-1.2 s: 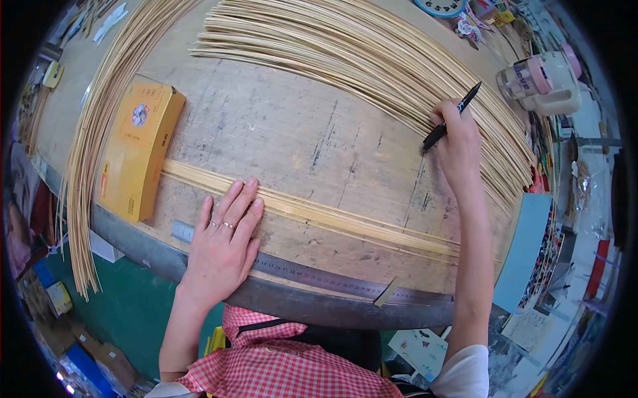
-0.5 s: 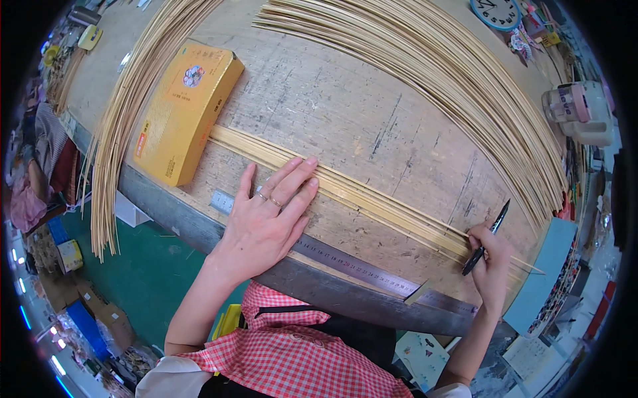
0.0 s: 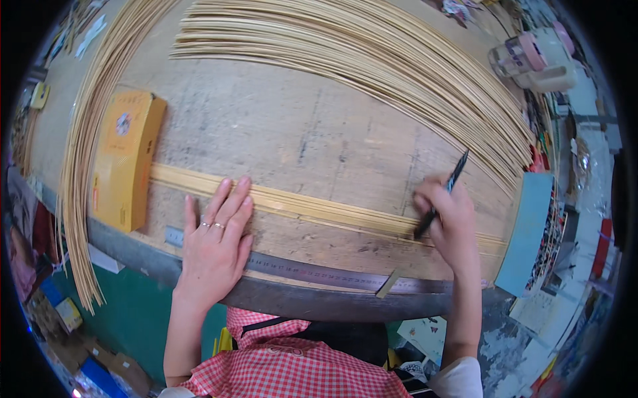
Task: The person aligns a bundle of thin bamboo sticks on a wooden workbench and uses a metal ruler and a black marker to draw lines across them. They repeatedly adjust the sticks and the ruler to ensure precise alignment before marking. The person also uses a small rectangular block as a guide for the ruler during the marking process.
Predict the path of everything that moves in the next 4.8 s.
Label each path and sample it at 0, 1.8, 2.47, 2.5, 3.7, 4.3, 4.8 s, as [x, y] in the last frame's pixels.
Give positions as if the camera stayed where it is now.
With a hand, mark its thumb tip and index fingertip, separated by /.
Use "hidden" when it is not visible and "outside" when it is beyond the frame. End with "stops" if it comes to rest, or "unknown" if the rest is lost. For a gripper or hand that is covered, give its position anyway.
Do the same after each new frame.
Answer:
black marker pen: [442, 194] [445, 215] [444, 125] [450, 128] [391, 235] [359, 230] [362, 229]
bundle of thin bamboo sticks: [317, 210] [317, 210] [317, 210] [317, 210] [304, 201] [300, 198] [296, 195]
single thin bamboo stick: hidden hidden [347, 84] [348, 87] [307, 186] hidden hidden
left hand: [241, 238]/[250, 200] [245, 238]/[254, 199] [241, 238]/[251, 199] [241, 238]/[252, 199] [246, 236]/[251, 199] [247, 240]/[255, 197] [256, 243]/[265, 189]
right hand: [430, 207]/[428, 198] [426, 226]/[424, 218] [433, 131]/[431, 125] [435, 135]/[433, 128] [370, 242]/[357, 220] [341, 228]/[333, 212] [343, 228]/[328, 213]

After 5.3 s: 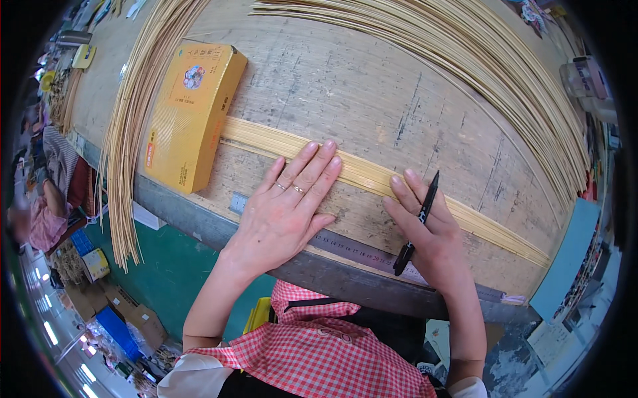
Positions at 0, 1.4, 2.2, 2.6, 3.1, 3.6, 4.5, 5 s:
black marker pen: [418, 223] [452, 226] [448, 221] [446, 221] [446, 221] [447, 223] [453, 231] [457, 234]
small olive-green rectangular block: [451, 281] [451, 281] [439, 285] [435, 282] [429, 279] [414, 279] [383, 184] [383, 184]
bundle of thin bamboo sticks: [365, 174] [394, 187] [394, 181] [391, 182] [391, 182] [394, 184] [393, 189] [398, 193]
left hand: [326, 222]/[340, 158] [301, 167]/[322, 149] [403, 308]/[431, 296] [421, 306]/[441, 288] [388, 301]/[406, 289] [386, 278]/[402, 269] [356, 208]/[388, 169] [361, 210]/[386, 172]
right hand: [403, 228]/[388, 203] [435, 236]/[430, 212] [435, 233]/[424, 207] [435, 232]/[425, 210] [432, 233]/[424, 210] [436, 231]/[424, 212] [440, 236]/[430, 216] [442, 239]/[431, 218]

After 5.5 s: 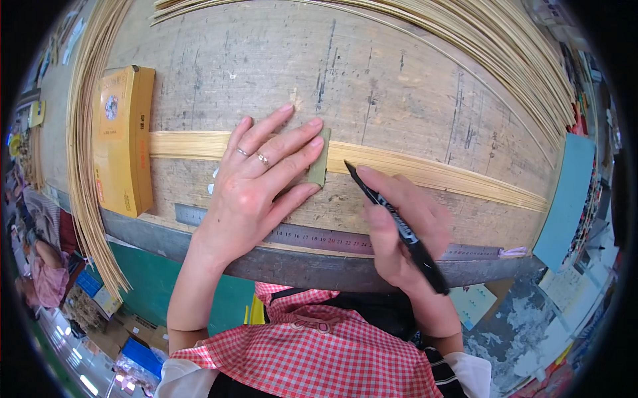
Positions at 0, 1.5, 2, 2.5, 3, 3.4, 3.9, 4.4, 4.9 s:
black marker pen: [397, 227] [473, 231] [476, 212] [473, 209] [472, 208] [515, 240] [469, 222] [464, 218] [462, 241]
small olive-green rectangular block: [319, 157] [314, 157] [299, 153] [321, 155] [427, 175] stops
bundle of thin bamboo sticks: [357, 159] [357, 160] [375, 161] [392, 163] stops
left hand: [305, 191]/[323, 146] [294, 187]/[314, 143] [278, 182]/[301, 141] [301, 181]/[328, 140] [405, 201]/[433, 168] [403, 201]/[431, 166] stops
right hand: [363, 208]/[364, 167] [446, 218]/[451, 193] [469, 209]/[471, 187] [468, 209]/[470, 188] [467, 208]/[469, 188] [510, 259]/[496, 180] [449, 206]/[461, 183] [444, 201]/[458, 179] [446, 226]/[450, 203]

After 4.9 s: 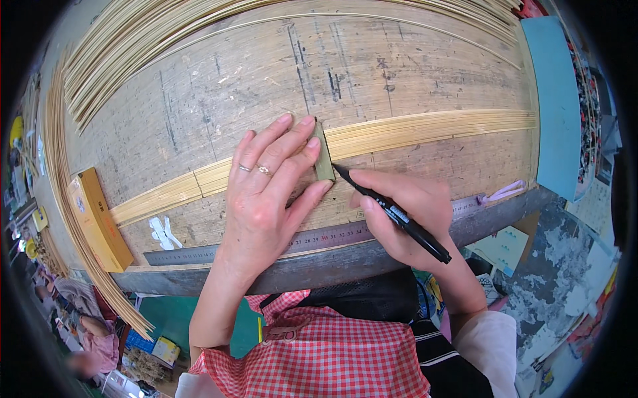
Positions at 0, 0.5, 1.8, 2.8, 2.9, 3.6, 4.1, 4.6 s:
black marker pen: [392, 212] [492, 153] [480, 151] [480, 149] [481, 150] [491, 153] [487, 159] [503, 197]
small olive-green rectangular block: [323, 151] [317, 152] [434, 142] [443, 129] stops
bundle of thin bamboo sticks: [279, 155] [314, 144] [355, 134] [356, 135] [358, 135] [351, 135] stops
left hand: [313, 186]/[315, 145] [308, 184]/[309, 147] [415, 168]/[427, 134] [427, 153]/[437, 119] [428, 153]/[437, 121] [425, 152]/[435, 123] [426, 152]/[437, 122] [430, 152]/[437, 124]
right hand: [364, 200]/[353, 172] [479, 149]/[473, 121] [474, 156]/[470, 119] [474, 154]/[469, 121] [475, 155]/[470, 121] [468, 135]/[467, 116] [464, 139]/[466, 124] [484, 180]/[487, 159]

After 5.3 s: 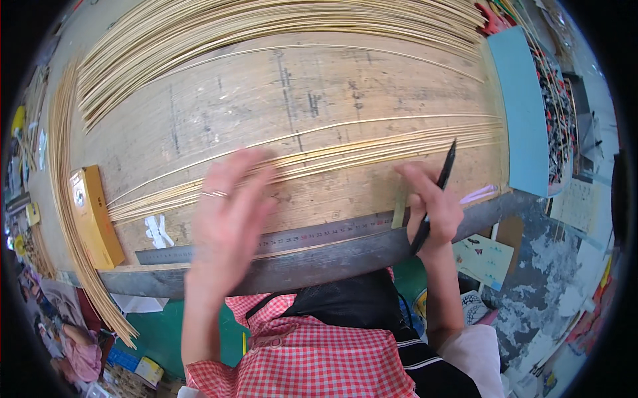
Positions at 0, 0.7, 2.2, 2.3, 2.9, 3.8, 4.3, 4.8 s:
black marker pen: [435, 196] [416, 194] [425, 191] [425, 191] [425, 192] [373, 165] [363, 137] [295, 48]
bundle of thin bamboo sticks: [294, 165] [277, 168] [45, 217] [46, 219] hidden hidden hidden hidden
single thin bamboo stick: [274, 48] [274, 48] [274, 48] [274, 48] [274, 48] [274, 48] [274, 48] [235, 62]
left hand: [269, 209]/[274, 170] [224, 190]/[217, 151] [61, 223]/[54, 207] [53, 237]/[46, 222] [68, 275]/[59, 264] [189, 242]/[170, 205] stops
right hand: [405, 189]/[409, 167] [387, 194]/[388, 174] [406, 182]/[402, 169] [406, 182]/[403, 169] [403, 180]/[399, 174] [355, 172]/[348, 165] [339, 150]/[331, 136] [304, 62]/[280, 50]

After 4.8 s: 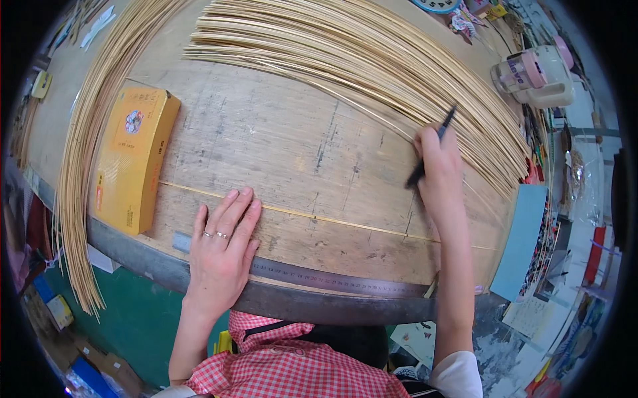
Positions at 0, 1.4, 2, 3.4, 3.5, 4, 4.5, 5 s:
black marker pen: [432, 146] [439, 153] [439, 219] [457, 131] [471, 137] [455, 204] [446, 216] [462, 217]
single thin bamboo stick: [349, 101] [322, 214] hidden hidden hidden hidden hidden hidden
single thin bamboo stick: hidden [342, 107] [323, 194] hidden hidden hidden hidden hidden
small bunch of bamboo sticks: hidden hidden hidden [360, 104] [365, 102] [327, 152] [329, 159] [328, 149]
right hand: [428, 158]/[425, 142] [423, 151]/[425, 139] [422, 222]/[423, 215] [444, 130]/[443, 121] [457, 130]/[454, 118] [440, 194]/[438, 185] [430, 209]/[428, 202] [441, 203]/[441, 194]

